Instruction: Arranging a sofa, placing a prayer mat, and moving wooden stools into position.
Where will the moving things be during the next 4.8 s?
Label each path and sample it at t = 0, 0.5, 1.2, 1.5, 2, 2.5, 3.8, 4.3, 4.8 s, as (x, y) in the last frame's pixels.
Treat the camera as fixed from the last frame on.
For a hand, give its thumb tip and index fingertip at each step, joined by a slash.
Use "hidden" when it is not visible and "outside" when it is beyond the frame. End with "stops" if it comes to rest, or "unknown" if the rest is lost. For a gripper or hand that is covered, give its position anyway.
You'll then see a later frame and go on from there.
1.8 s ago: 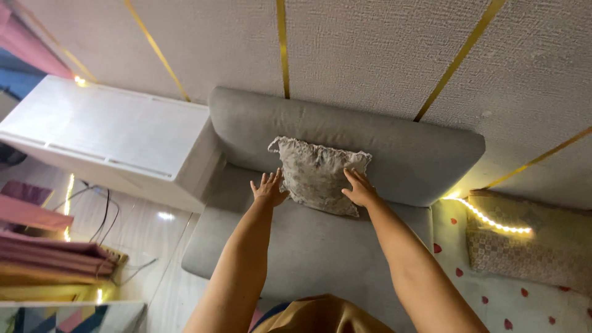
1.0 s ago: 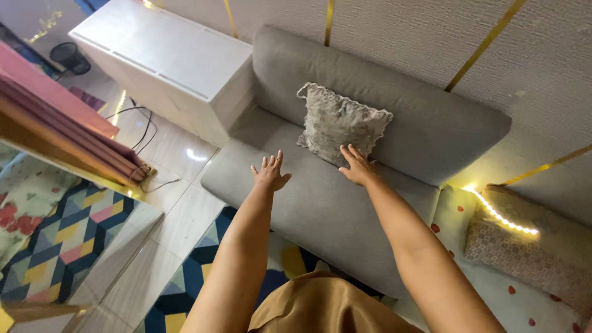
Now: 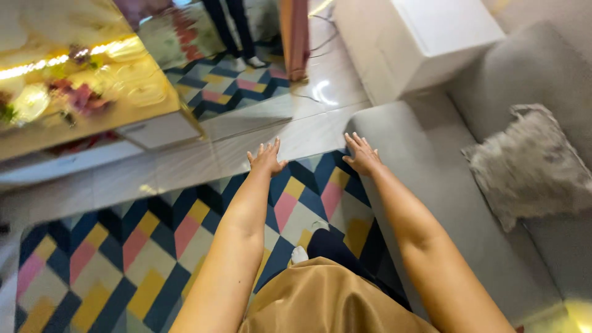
left hand: (287, 163)/(277, 137) (221, 171)/(201, 153) (120, 231)/(85, 229) (73, 259)/(34, 269) (26, 266)/outside outside outside outside outside
right hand: (343, 160)/(345, 132) (272, 146)/(265, 125) (163, 164)/(142, 148) (106, 189)/(79, 177) (46, 190)/(17, 182) outside outside outside outside

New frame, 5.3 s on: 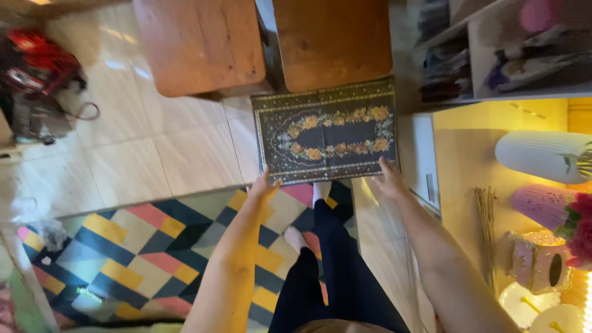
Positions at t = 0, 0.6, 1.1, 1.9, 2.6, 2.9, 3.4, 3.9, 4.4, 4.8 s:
left hand: (283, 181)/(265, 163) (274, 115)/(260, 114) (263, 121)/(256, 128) (263, 171)/(252, 180) (296, 216)/(276, 221) (336, 242)/(309, 237) (385, 331)/(362, 304) outside outside outside
right hand: (371, 178)/(381, 154) (384, 102)/(400, 86) (387, 109)/(394, 115) (403, 189)/(409, 200) (456, 325)/(457, 329) outside outside outside outside outside

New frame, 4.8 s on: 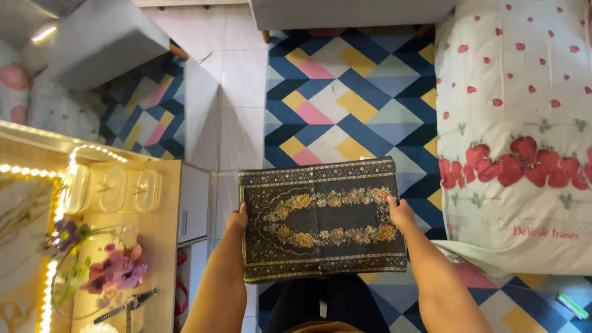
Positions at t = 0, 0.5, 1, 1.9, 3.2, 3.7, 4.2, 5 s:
left hand: (246, 198)/(238, 210) (268, 136)/(259, 149) (286, 89)/(278, 105) (300, 39)/(293, 53) (307, 48)/(301, 58) (312, 51)/(303, 57) (322, 46)/(317, 50) (320, 46)/(306, 61)
right hand: (388, 195)/(396, 205) (400, 144)/(407, 155) (408, 85)/(415, 97) (407, 45)/(415, 58) (391, 42)/(396, 52) (384, 42)/(398, 44) (371, 44)/(384, 42) (364, 30)/(378, 27)

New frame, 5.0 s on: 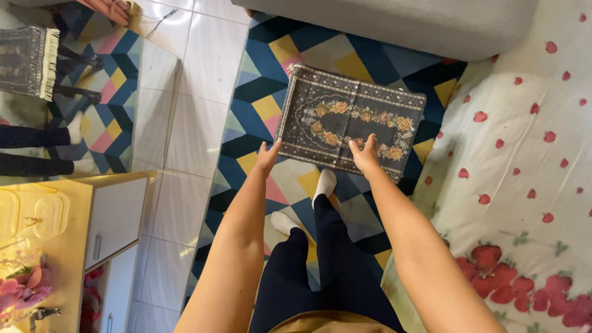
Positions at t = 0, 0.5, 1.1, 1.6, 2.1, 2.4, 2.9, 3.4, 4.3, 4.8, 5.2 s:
left hand: (282, 139)/(264, 141) (256, 160)/(245, 160) (205, 232)/(202, 232) (150, 327)/(157, 323) outside outside outside outside outside outside outside
right hand: (349, 140)/(375, 132) (322, 143)/(348, 124) (261, 179)/(273, 146) (182, 248)/(178, 214) (128, 304)/(118, 273) outside/(95, 308) outside outside outside outside outside

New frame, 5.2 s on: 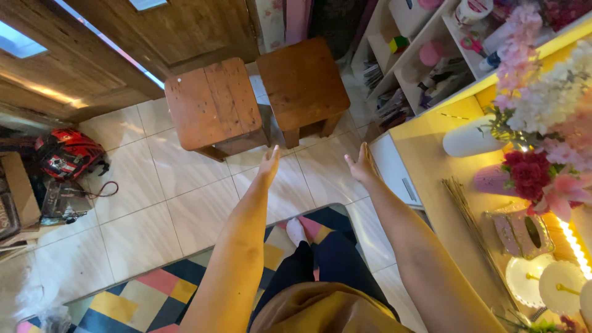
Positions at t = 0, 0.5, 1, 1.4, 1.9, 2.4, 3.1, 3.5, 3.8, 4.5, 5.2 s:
dark brown wooden stool: (302, 83) (302, 83) (314, 108) (304, 93) (301, 90) (305, 123) (313, 160) (309, 183) (301, 215) (289, 306) outside
left hand: (279, 145)/(267, 152) (280, 128)/(277, 136) (282, 118)/(287, 127) (272, 97)/(270, 102) (268, 94)/(265, 102) (268, 123)/(259, 135) (278, 135)/(271, 148) (285, 145)/(281, 159) (287, 171)/(270, 182) (308, 250)/(291, 243) (332, 323)/(319, 299)
right hand: (345, 154)/(366, 140) (345, 136)/(361, 121) (341, 121)/(353, 108) (332, 87)/(342, 78) (326, 77)/(336, 76) (333, 107)/(341, 114) (351, 163)/(357, 173) (347, 198)/(350, 210) (336, 241)/(337, 253) outside outside

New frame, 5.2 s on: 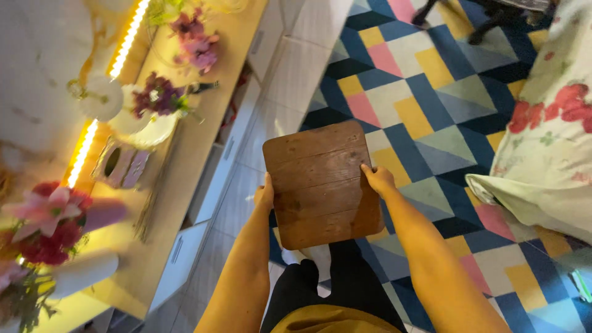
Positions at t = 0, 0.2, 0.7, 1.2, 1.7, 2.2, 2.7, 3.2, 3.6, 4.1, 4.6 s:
dark brown wooden stool: (323, 184) (328, 179) (341, 169) (372, 172) (425, 147) (472, 109) (482, 96) (488, 86) (481, 75) (478, 77) (470, 76)
left hand: (267, 172)/(268, 189) (276, 164)/(274, 178) (294, 145)/(288, 161) (338, 129)/(323, 141) (392, 104)/(375, 118) (432, 82)/(419, 92) (434, 86)/(427, 99) (441, 102)/(439, 111) (446, 107)/(451, 114) (457, 113)/(459, 118) (452, 110)/(452, 117)
right hand: (361, 165)/(371, 171) (368, 163)/(377, 170) (384, 164)/(394, 172) (414, 184)/(419, 196) (467, 161)/(466, 172) (516, 113)/(522, 121) (524, 87)/(532, 92) (522, 59)/(528, 58) (501, 44)/(504, 40) (493, 41)/(494, 35) (485, 41)/(485, 32)

